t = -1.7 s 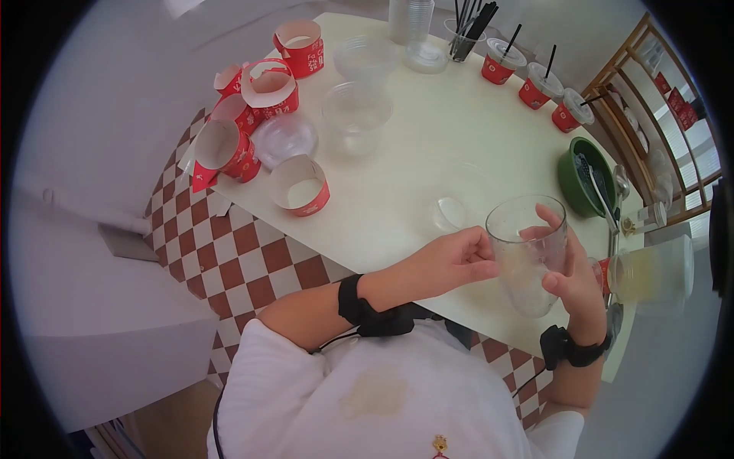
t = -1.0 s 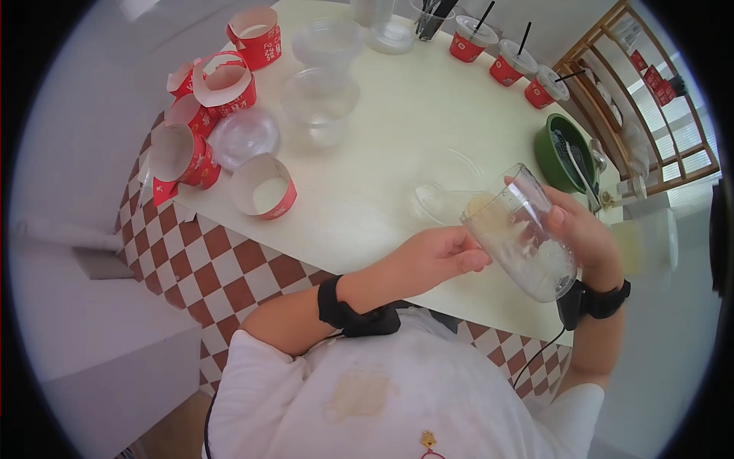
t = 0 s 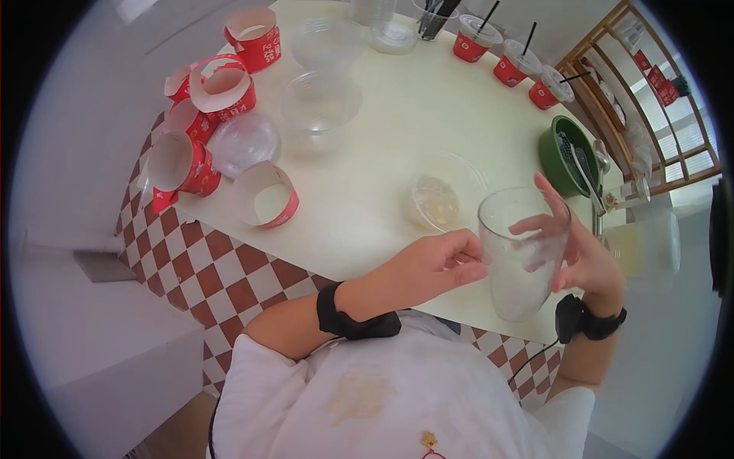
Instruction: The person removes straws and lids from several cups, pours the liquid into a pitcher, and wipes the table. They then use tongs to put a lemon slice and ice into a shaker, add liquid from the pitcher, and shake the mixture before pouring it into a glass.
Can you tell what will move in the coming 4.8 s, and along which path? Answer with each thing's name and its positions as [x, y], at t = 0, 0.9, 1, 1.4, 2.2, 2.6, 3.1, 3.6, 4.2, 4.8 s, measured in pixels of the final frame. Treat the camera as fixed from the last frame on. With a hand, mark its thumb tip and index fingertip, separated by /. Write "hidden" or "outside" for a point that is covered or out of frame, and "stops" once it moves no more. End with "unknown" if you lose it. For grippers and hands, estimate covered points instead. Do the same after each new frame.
clear shaker body: [522, 252] [547, 252] stops
clear plastic cup: [444, 193] [444, 193] [444, 193] [444, 193] [398, 163] [407, 177] [425, 176] stops
red paper cup sleeve: [267, 195] [267, 195] [267, 195] [265, 196] [389, 193] [416, 185] stops
clear flat cup lid: hidden hidden hidden hidden hidden hidden hidden hidden [348, 122] [424, 174]
left hand: [485, 273]/[483, 269] [427, 298]/[433, 275] [338, 282]/[333, 263] [270, 228]/[227, 199] [389, 227]/[365, 188] [300, 190]/[292, 164] [248, 162]/[252, 148] [255, 159]/[247, 151] [275, 146]/[283, 145] [397, 169]/[394, 165]
right hand: [559, 294]/[534, 184] [565, 310]/[603, 293] [541, 337]/[578, 302] [431, 236]/[454, 152] [384, 198]/[403, 107] [392, 210]/[410, 134] [397, 208]/[448, 119] [429, 212]/[503, 131] [453, 196]/[501, 133] [465, 161]/[461, 145]

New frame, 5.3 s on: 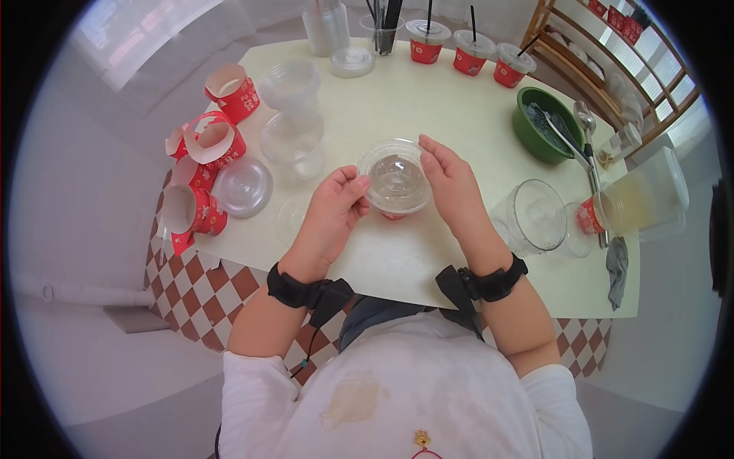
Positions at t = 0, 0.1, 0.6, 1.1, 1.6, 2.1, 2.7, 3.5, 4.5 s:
clear plastic cup: [395, 182] [395, 182] [395, 182] [395, 182] [395, 182] [395, 182] [395, 182] [412, 66] [407, 58]
red paper cup sleeve: [395, 193] [395, 193] [395, 193] [395, 193] [395, 193] [395, 193] [395, 193] [412, 81] [406, 70]
clear flat cup lid: [396, 176] [395, 177] [376, 169] [400, 169] [400, 169] [400, 169] [400, 169] [412, 55] [409, 48]
black straw: hidden hidden hidden hidden [393, 15] outside [393, 131] [412, 35] [410, 26]
left hand: [362, 177]/[366, 174] [361, 176]/[367, 173] [363, 177]/[368, 178] [366, 183]/[369, 190] [365, 172]/[370, 181] [364, 172]/[368, 180] [365, 168]/[369, 179] [399, 60]/[405, 66] [408, 199]/[408, 209]
right hand: [421, 155]/[424, 137] [407, 151]/[421, 115] [374, 187]/[374, 131] [418, 0]/[419, 3] outside/[399, 2] outside [414, 126]/[416, 114] [642, 322]/[652, 222] [649, 212]/[644, 195]

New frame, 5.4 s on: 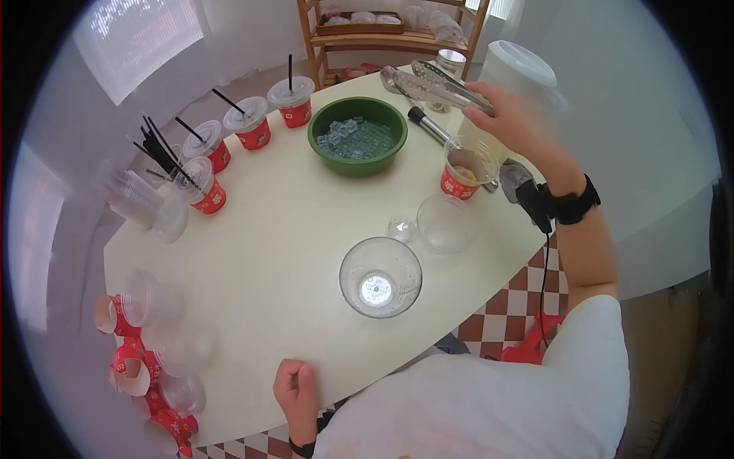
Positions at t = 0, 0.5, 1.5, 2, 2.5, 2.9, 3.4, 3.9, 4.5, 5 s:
metal tongs: [445, 87] [488, 160] [483, 162] [482, 161] [502, 147] [464, 168] [397, 121] [356, 116] [404, 231] [368, 117]
lemon slice: hidden hidden hidden hidden [469, 163] [415, 195] [367, 282] stops
ice cube: hidden hidden hidden hidden hidden hidden hidden [331, 137] [352, 263] [346, 300]
right hand: [470, 114]/[472, 92] [518, 157]/[515, 149] [509, 159]/[509, 152] [510, 158]/[506, 152] [531, 149]/[533, 140] [504, 170]/[505, 150] [433, 119]/[427, 102] [383, 97]/[375, 94] [462, 203]/[442, 181] [411, 113]/[402, 92]

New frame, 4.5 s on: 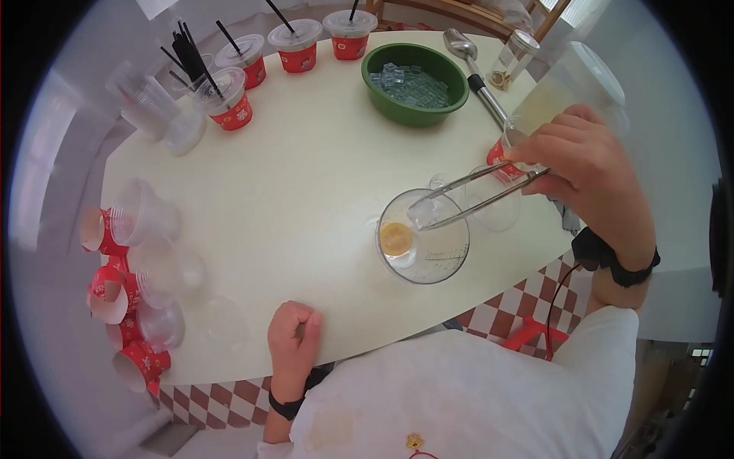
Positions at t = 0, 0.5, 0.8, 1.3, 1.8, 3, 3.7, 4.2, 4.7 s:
metal tongs: [476, 193] [454, 61] [425, 61] [464, 57] [456, 215] [481, 194] [417, 76] [437, 87] [437, 87]
ice cube: [423, 213] [399, 257] [399, 257] [399, 257] [399, 257] [399, 257] hidden hidden hidden
ice cube: hidden hidden hidden [404, 59] [411, 249] hidden hidden hidden hidden
ice cube: hidden hidden hidden hidden hidden [430, 210] [396, 244] hidden hidden
right hand: [536, 184]/[527, 153] [497, 74]/[493, 50] [457, 65]/[451, 51] [503, 71]/[499, 52] [520, 217]/[508, 180] [538, 188]/[532, 155] [444, 93]/[453, 87] [606, 104]/[610, 95] [626, 115]/[613, 126]

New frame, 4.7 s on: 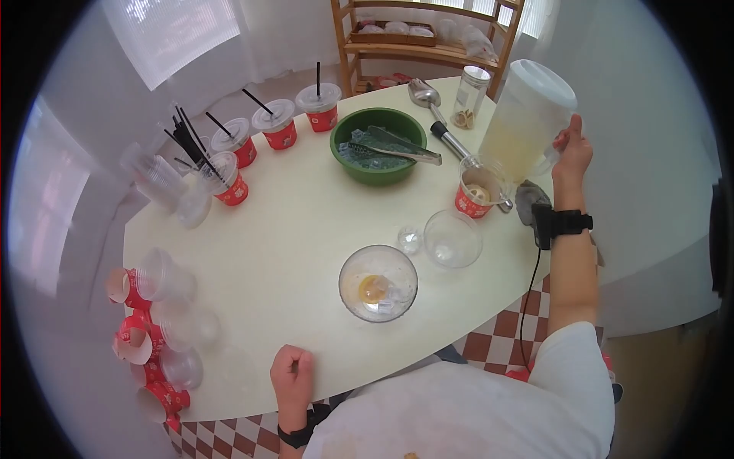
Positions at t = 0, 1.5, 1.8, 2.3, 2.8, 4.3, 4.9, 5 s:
plastic pitcher with white lid: [528, 120] [433, 292] [445, 273] [456, 267] [478, 257] [529, 119] stops
right hand: [576, 115]/[568, 131] [576, 233]/[577, 226] [575, 219]/[577, 208] [567, 228]/[577, 213] [590, 232]/[577, 225] [574, 108]/[569, 125] [596, 226]/[594, 218] [589, 234]/[586, 226]

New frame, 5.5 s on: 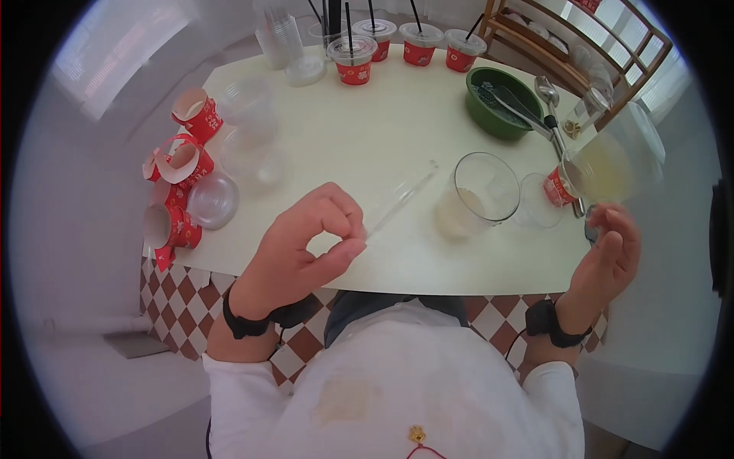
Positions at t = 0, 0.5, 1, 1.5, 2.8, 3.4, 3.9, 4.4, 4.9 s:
clear shaker body: [477, 195] [477, 195] [477, 195] [477, 195] [477, 195] [477, 195] [477, 195] [498, 206] [487, 185]
clear flat cup lid: [399, 201] [489, 179] [483, 185] [438, 168] hidden hidden [357, 221] stops
clear domed shaker top: [539, 201] [539, 200] [540, 200] [540, 199] [524, 147] [514, 180] [506, 177] [539, 202] [531, 175]
small clear shaker cap: [501, 189] [501, 189] [501, 189] [501, 189] [501, 189] [521, 174] [510, 150] [559, 206] [545, 176]
left hand: [359, 247]/[346, 241] [473, 165]/[468, 162] [449, 171]/[449, 178] [382, 159]/[380, 157] [511, 139]/[504, 106] [506, 187]/[508, 155] [447, 224]/[438, 173] [461, 200]/[470, 210] [455, 174]/[468, 186]
right hand: [617, 237]/[610, 208] [506, 142]/[503, 147] [486, 148]/[491, 151] [550, 186]/[557, 178] [536, 153]/[540, 141] [514, 180]/[522, 167] [499, 163]/[517, 137] [545, 201]/[571, 184] [541, 175]/[560, 147]

